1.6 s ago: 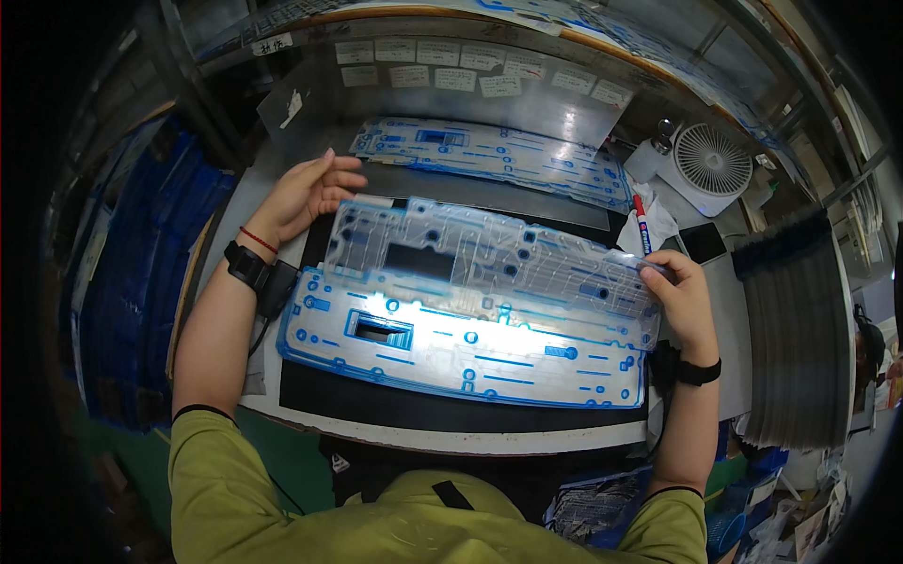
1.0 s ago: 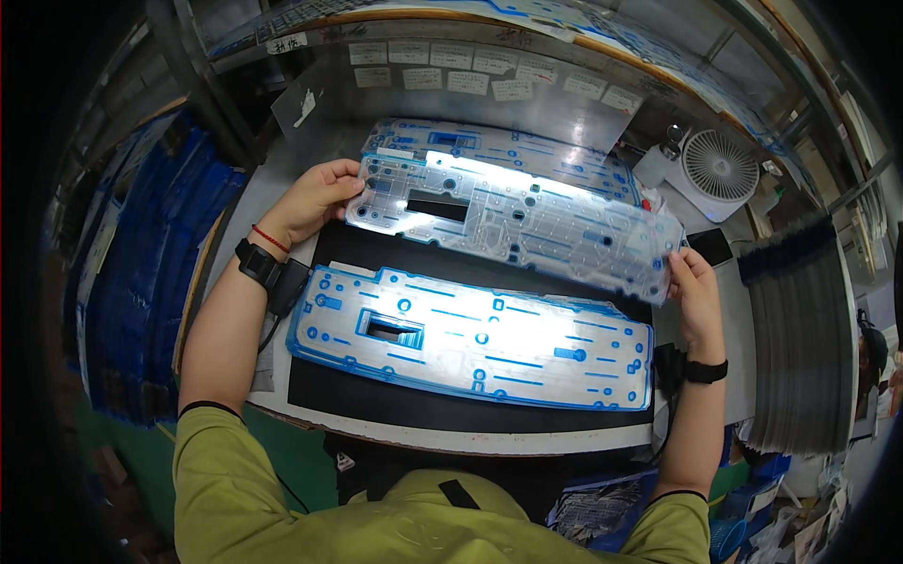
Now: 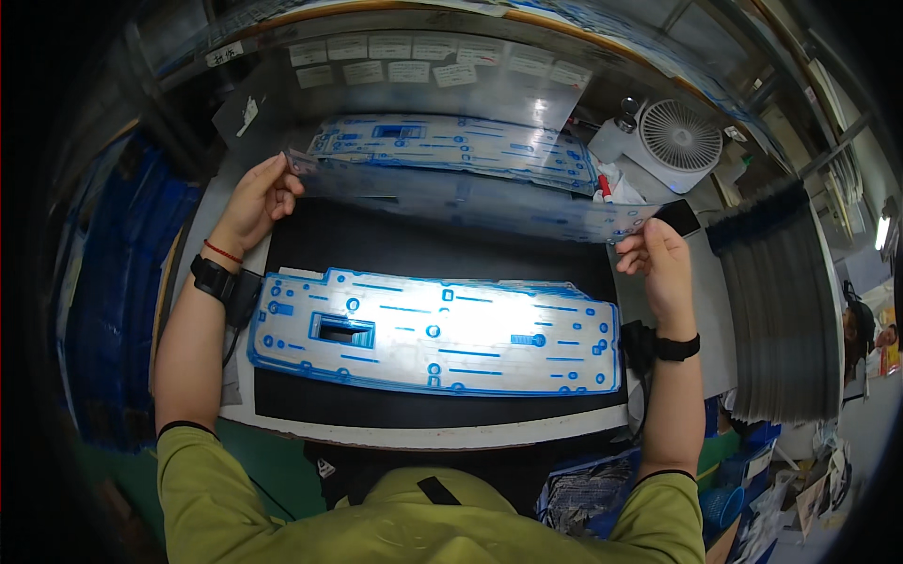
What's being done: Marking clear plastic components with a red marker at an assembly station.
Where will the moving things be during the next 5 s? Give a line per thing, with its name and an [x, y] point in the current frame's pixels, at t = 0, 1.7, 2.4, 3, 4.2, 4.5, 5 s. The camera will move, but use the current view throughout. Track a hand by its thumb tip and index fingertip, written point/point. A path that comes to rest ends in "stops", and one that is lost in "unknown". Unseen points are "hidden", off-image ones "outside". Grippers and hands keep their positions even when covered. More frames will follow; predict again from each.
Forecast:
clear plastic keyboard circuit sheet: [468, 202] [442, 222] [441, 221] [446, 206] [464, 214] stops
left hand: [282, 153]/[294, 168] [302, 175]/[309, 180] [303, 168]/[317, 170] [296, 172]/[303, 169] [303, 180]/[312, 176] [303, 181]/[311, 178] [308, 179]/[319, 178]
right hand: [651, 218]/[634, 231] [682, 216]/[673, 213] [807, 467]/[799, 465] [637, 229]/[628, 222] [627, 235]/[631, 205] stops

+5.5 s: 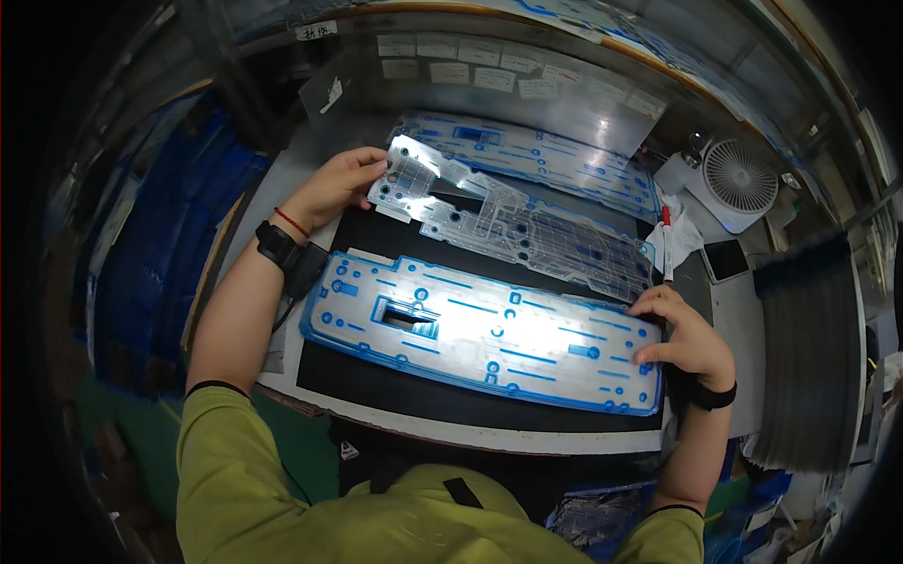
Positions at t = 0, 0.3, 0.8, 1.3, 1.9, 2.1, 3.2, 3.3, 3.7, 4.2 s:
clear plastic keyboard circuit sheet: [516, 227] [515, 221] [515, 194] [519, 163] [525, 172] [523, 171] [518, 161] [527, 156] stops
clear plastic keyboard circuit sheet: [494, 334] [502, 319] [516, 306] [519, 287] [535, 263] [531, 263] [530, 270] [532, 271] [544, 241] [538, 227]
left hand: [386, 161]/[398, 165] [385, 160]/[397, 164] [371, 150]/[383, 147] [376, 162]/[382, 141] [378, 152]/[385, 149] [378, 159]/[385, 153] [369, 142]/[382, 137] [367, 137]/[382, 134] [390, 175]/[409, 179] [389, 167]/[402, 166]
right hand: [635, 364]/[632, 310] [647, 324]/[650, 288] [661, 298]/[667, 266] [669, 285]/[675, 258] [671, 282]/[678, 258] [670, 283]/[675, 258] [667, 287]/[672, 260] [669, 287]/[675, 262] [680, 274]/[686, 252] [692, 267]/[684, 249]

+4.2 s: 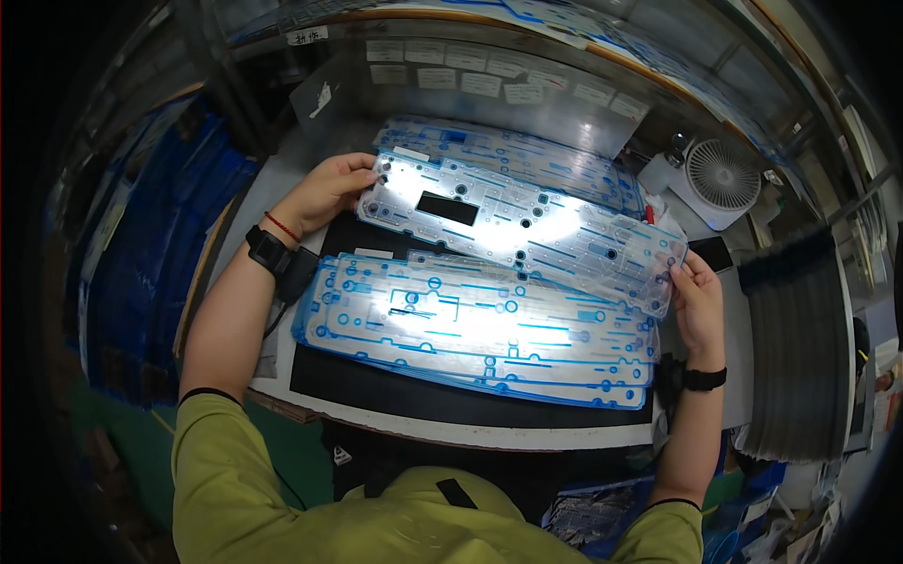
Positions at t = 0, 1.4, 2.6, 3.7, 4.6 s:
clear plastic keyboard circuit sheet: [523, 228] [509, 206] [517, 160] stops
clear plastic keyboard circuit sheet: [498, 319] [498, 319] [529, 242] [534, 219] [526, 221]
left hand: [377, 172]/[390, 170] [374, 172]/[383, 167] [378, 183]/[395, 175] [359, 155]/[369, 158] [372, 163]/[384, 171]
right hand: [676, 264]/[668, 247] [645, 292]/[645, 263] [671, 268]/[674, 241] [693, 258]/[684, 255] [670, 271]/[676, 243]

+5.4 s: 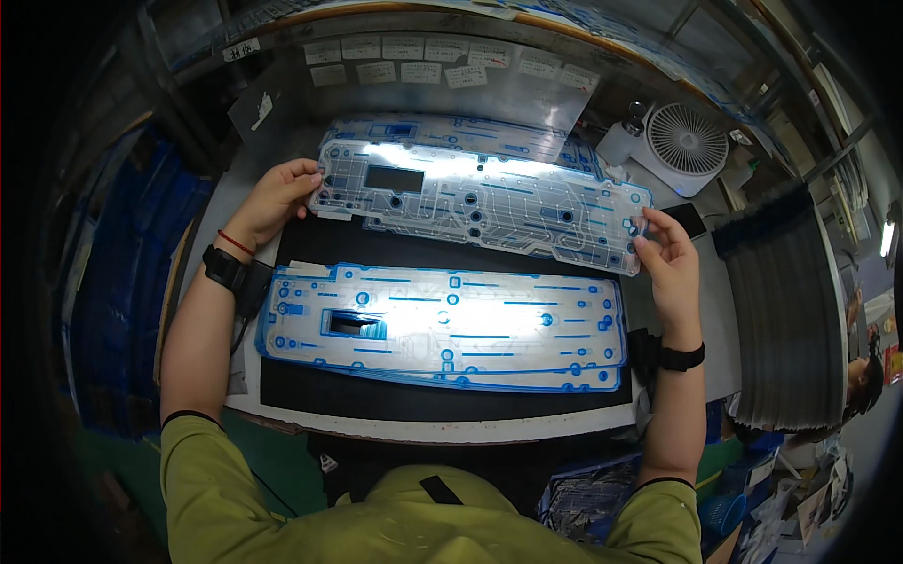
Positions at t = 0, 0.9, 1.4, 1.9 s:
clear plastic keyboard circuit sheet: [477, 204] [457, 210] [456, 195] [461, 146]
clear plastic keyboard circuit sheet: [447, 320] [447, 320] [455, 292] [474, 238]
right hand: [638, 240]/[643, 212] [592, 332]/[582, 271] [606, 287]/[607, 246] [617, 264]/[624, 229]

